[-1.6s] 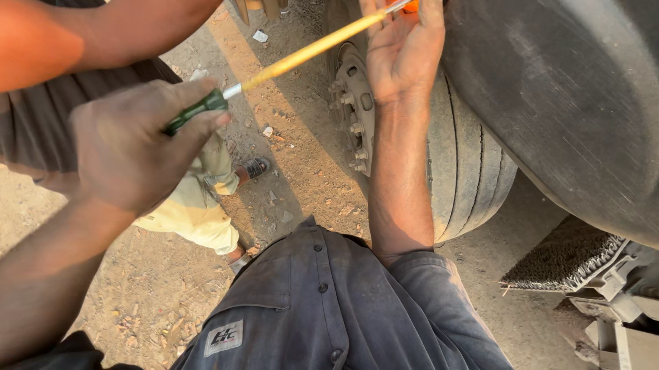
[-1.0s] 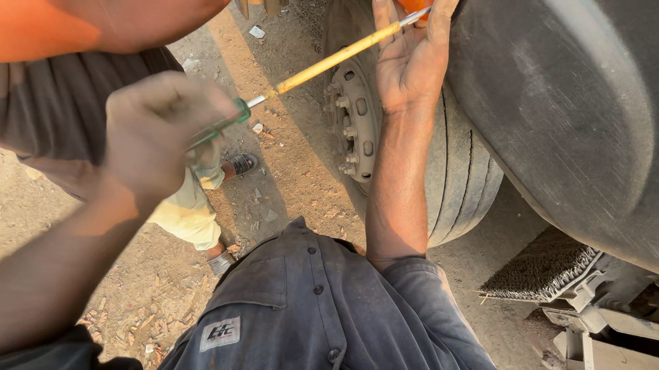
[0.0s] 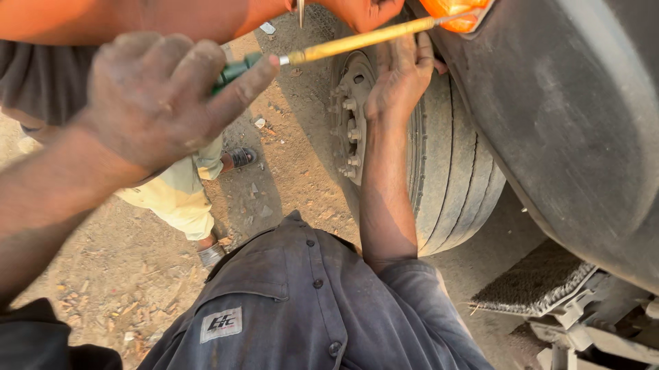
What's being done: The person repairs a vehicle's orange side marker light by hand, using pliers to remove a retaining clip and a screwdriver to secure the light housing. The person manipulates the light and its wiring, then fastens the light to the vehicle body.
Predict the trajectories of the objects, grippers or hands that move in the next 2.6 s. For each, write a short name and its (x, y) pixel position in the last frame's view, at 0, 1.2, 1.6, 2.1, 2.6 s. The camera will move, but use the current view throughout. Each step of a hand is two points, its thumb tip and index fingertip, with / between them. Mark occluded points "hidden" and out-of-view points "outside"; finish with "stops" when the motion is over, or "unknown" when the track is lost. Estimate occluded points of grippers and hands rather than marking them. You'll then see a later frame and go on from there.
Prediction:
long screwdriver with green handle and yellow shaft: (321, 50) (325, 66) (274, 56) outside outside
left hand: (244, 83)/(268, 61) (286, 89)/(298, 63) (229, 115)/(226, 78) (234, 52)/(236, 19) (234, 11)/outside
right hand: (406, 38)/(419, 26) (468, 30)/(451, 5) outside outside outside

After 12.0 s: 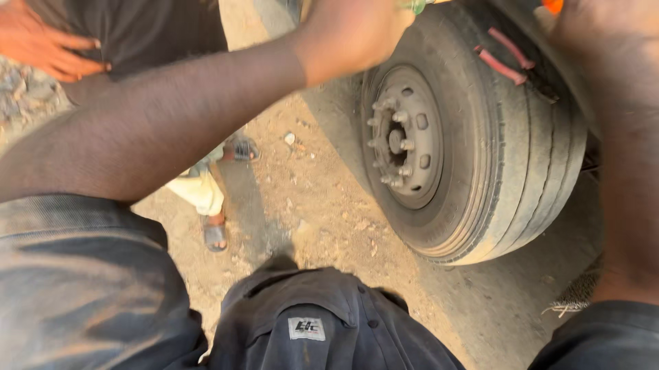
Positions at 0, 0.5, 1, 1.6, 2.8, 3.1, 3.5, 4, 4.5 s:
long screwdriver with green handle and yellow shaft: (437, 2) (435, 13) (433, 22) (443, 11) hidden hidden outside (441, 11) outside
left hand: (413, 29)/(406, 39) (413, 57)/(403, 57) (413, 48)/(398, 49) (398, 25)/(391, 23) (376, 24)/(370, 23) (385, 52)/(383, 35) (395, 11)/outside (393, 23)/(402, 3) outside

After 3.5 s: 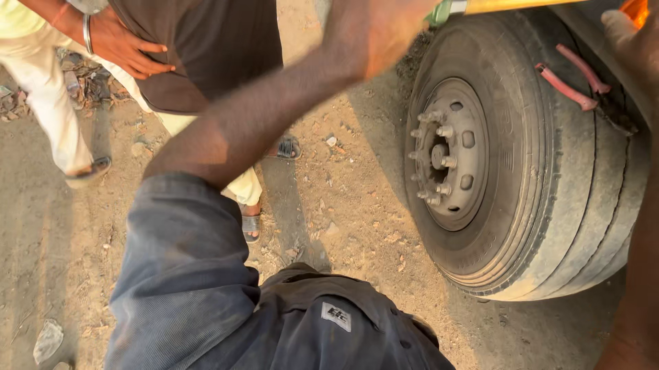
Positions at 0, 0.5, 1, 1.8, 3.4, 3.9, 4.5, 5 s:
long screwdriver with green handle and yellow shaft: (496, 4) (487, 26) outside (499, 3) (476, 16) outside (463, 61) (515, 96)
left hand: (434, 24)/(428, 7) (429, 38)/(442, 16) (438, 6)/outside (449, 14)/outside (436, 27)/(428, 14) (422, 24)/(425, 0) (416, 94)/(425, 64) (457, 120)/(460, 90)
right hand: (612, 14)/outside (613, 20)/(627, 8) (610, 23)/(618, 15) (645, 19)/outside unknown

